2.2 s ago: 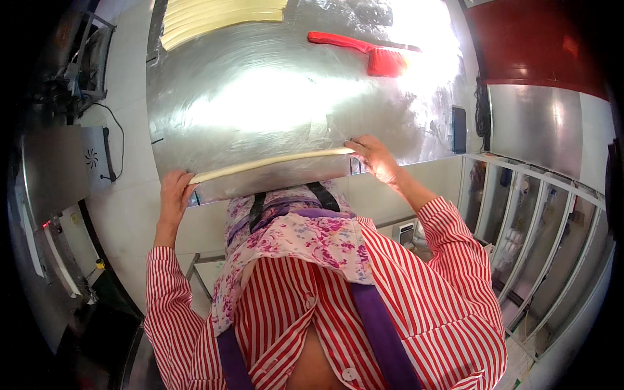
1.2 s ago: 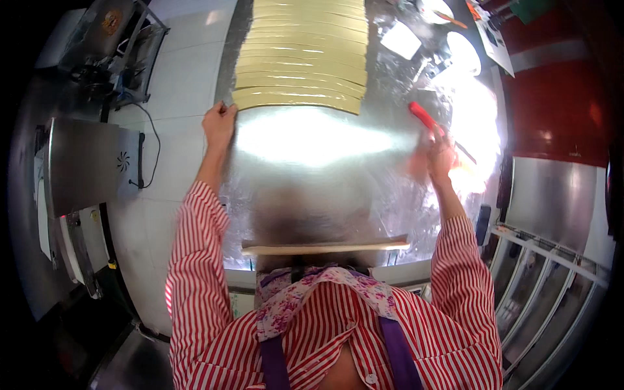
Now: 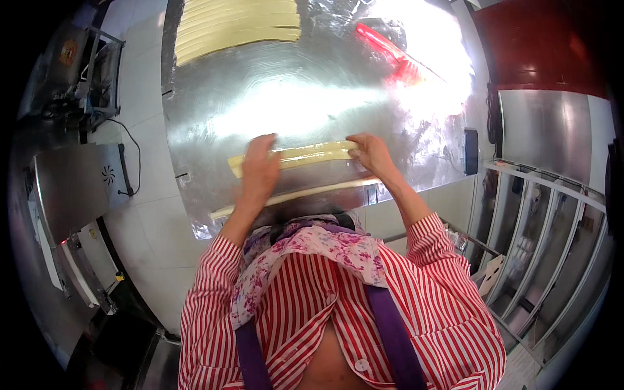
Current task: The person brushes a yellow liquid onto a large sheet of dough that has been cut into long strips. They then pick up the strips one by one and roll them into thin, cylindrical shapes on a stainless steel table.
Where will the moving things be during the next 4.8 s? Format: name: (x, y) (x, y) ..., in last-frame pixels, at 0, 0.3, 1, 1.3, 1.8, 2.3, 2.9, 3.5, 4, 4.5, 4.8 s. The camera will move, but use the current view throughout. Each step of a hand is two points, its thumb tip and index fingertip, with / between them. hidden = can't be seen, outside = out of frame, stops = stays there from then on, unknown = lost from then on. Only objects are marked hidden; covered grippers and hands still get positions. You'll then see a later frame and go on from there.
yellow dough strip: (297, 156) (293, 152) (286, 152) (288, 153) (293, 151) (288, 154) (287, 158) (279, 161) (271, 163) (275, 163) (281, 162)
left hand: (280, 157)/(272, 135) (340, 154)/(342, 140) (318, 159)/(323, 148) (303, 160)/(307, 149) (295, 162)/(292, 160) (273, 164)/(273, 156) (253, 171)/(254, 163) (231, 172)/(226, 158) (220, 173)/(213, 149) (223, 176)/(219, 158) (226, 175)/(224, 162)
right hand: (353, 152)/(351, 138) (354, 149)/(349, 141) (328, 166)/(331, 139) (316, 173)/(319, 142) (307, 175)/(305, 145) (291, 179)/(287, 148) (272, 186)/(265, 156) (247, 191)/(236, 161) (225, 176)/(216, 163) (232, 178)/(219, 169) (233, 171)/(231, 162)

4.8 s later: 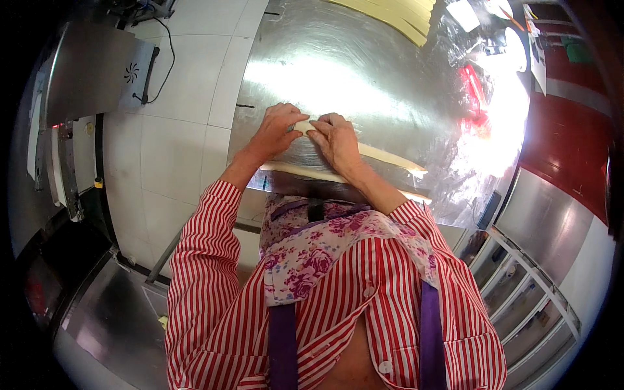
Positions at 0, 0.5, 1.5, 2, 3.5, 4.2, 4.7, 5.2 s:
yellow dough strip: (359, 148) (357, 148) (354, 148) (354, 149) (357, 158) (360, 171) (347, 166) (342, 165)
left hand: (300, 133)/(306, 120) (294, 143)/(301, 133) (392, 174)/(400, 164) (394, 170)/(400, 163) (331, 153)/(333, 147) (300, 155)/(305, 146) (288, 154)/(292, 146) (273, 163)/(283, 151)
right hand: (313, 133)/(313, 124) (314, 149)/(315, 137) (402, 176)/(404, 169) (401, 175)/(403, 169) (379, 171)/(383, 167) (323, 162)/(326, 154) (303, 159)/(305, 150) (293, 161)/(291, 151)

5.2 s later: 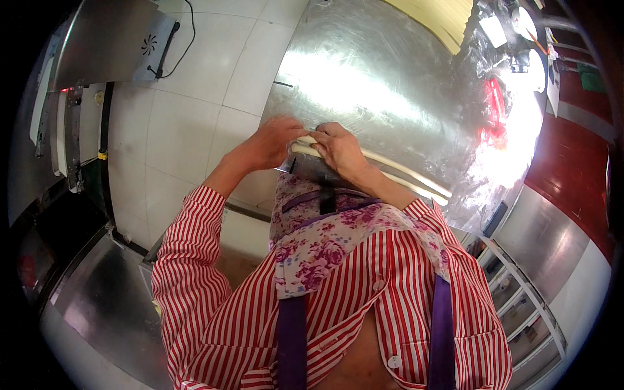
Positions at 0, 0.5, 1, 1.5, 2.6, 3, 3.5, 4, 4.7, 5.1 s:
rolled dough strip: (386, 175) (386, 175) (386, 175) (386, 175) (400, 169) (393, 165) (361, 155) (380, 161) (375, 160) (355, 152)
yellow dough strip: (371, 155) (397, 160) (406, 171) (415, 168) (419, 172) (407, 165) (371, 151) (387, 156) (372, 151) (355, 144)
left hand: (291, 148)/(304, 135) (303, 153)/(312, 137) (304, 147)/(309, 126) (426, 180)/(438, 169) (425, 186)/(437, 175) (418, 184)/(431, 176) (387, 169)/(395, 160) (319, 146)/(324, 127) (285, 137)/(286, 116) (283, 136)/(291, 116)
right hand: (315, 147)/(312, 135) (337, 163)/(335, 145) (397, 184)/(400, 168) (431, 193)/(443, 182) (431, 188)/(445, 181) (426, 188)/(434, 179) (420, 190)/(426, 179) (402, 181)/(407, 164) (323, 152)/(323, 129) (290, 145)/(293, 123)

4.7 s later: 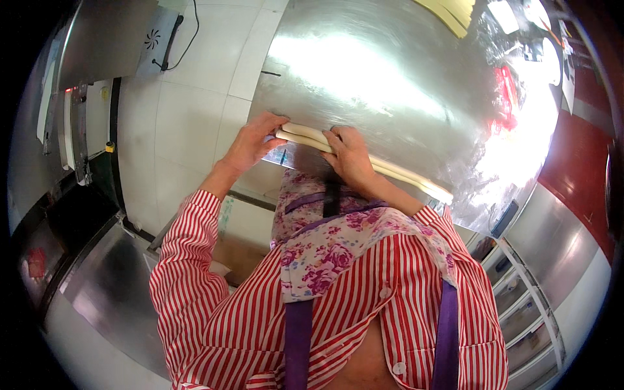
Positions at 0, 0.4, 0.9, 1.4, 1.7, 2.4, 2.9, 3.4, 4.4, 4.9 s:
rolled dough strip: (375, 169) (366, 165) (347, 162) (333, 150) (345, 154) stops
yellow dough strip: (372, 160) (370, 158) (339, 153) (323, 140) (341, 144) stops
yellow dough strip: (441, 13) (441, 13) (441, 13) (441, 13) (441, 13) (392, 7) (386, 135) (374, 129) (377, 130) (381, 129)
left hand: (286, 142)/(286, 120) (285, 140)/(292, 120) (287, 142)/(290, 127) (278, 139)/(273, 123) (275, 79)/(276, 56) outside (343, 102)/(342, 91) (435, 171)/(448, 161) (427, 163)/(437, 161) (409, 154)/(420, 149)
right hand: (325, 155)/(325, 132) (292, 149)/(295, 127) (366, 170)/(365, 150) (430, 199)/(432, 184) (445, 182)/(451, 167) (454, 26)/(461, 29) (451, 168)/(462, 152) (444, 169)/(446, 160) (416, 179)/(438, 162) (407, 175)/(430, 155)

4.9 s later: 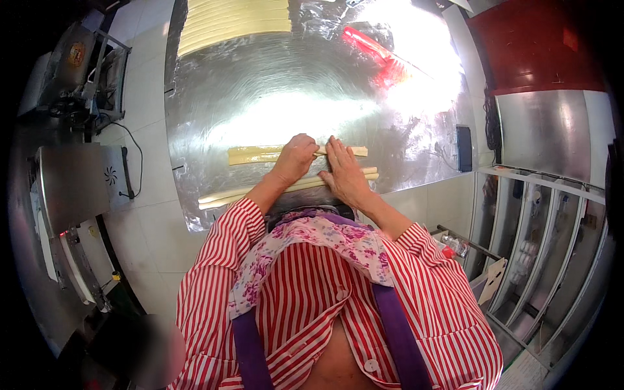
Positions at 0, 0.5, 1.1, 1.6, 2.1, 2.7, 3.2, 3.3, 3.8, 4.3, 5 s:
yellow dough strip: (295, 153) (295, 153) (291, 153) (288, 154) (283, 154) (274, 156) (274, 159) (277, 157) (286, 154) (292, 154) (291, 160)
left hand: (314, 157)/(318, 146) (302, 160)/(306, 150) (282, 158)/(282, 152) (270, 163)/(274, 151) (255, 161)/(256, 152) (237, 168)/(237, 160) (242, 176)/(240, 167) (242, 177)/(240, 169) (245, 172)/(245, 162) (260, 169)/(262, 158) (277, 168)/(280, 159)
right hand: (323, 173)/(330, 145) (309, 178)/(313, 149) (295, 178)/(297, 148) (283, 181)/(282, 151) unknown

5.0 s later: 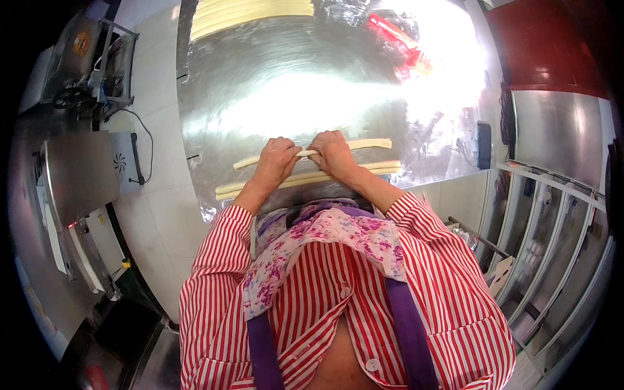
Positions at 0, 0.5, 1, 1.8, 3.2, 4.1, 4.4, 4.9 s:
yellow dough strip: (312, 152) (315, 153) (316, 152) (311, 153) (298, 157) (280, 165) stops
left hand: (296, 158)/(299, 149) (311, 157)/(315, 148) (322, 158)/(326, 149) (345, 158)/(349, 149) (244, 167)/(245, 158) (228, 178)/(225, 172) (220, 182)/(219, 177) (226, 195)/(223, 178)
right hand: (312, 157)/(312, 149) (328, 156)/(327, 149) (350, 157)/(349, 149) (376, 157)/(375, 151) (326, 162)/(321, 152) (265, 172)/(260, 164) (275, 175)/(269, 168) (244, 195)/(230, 174)

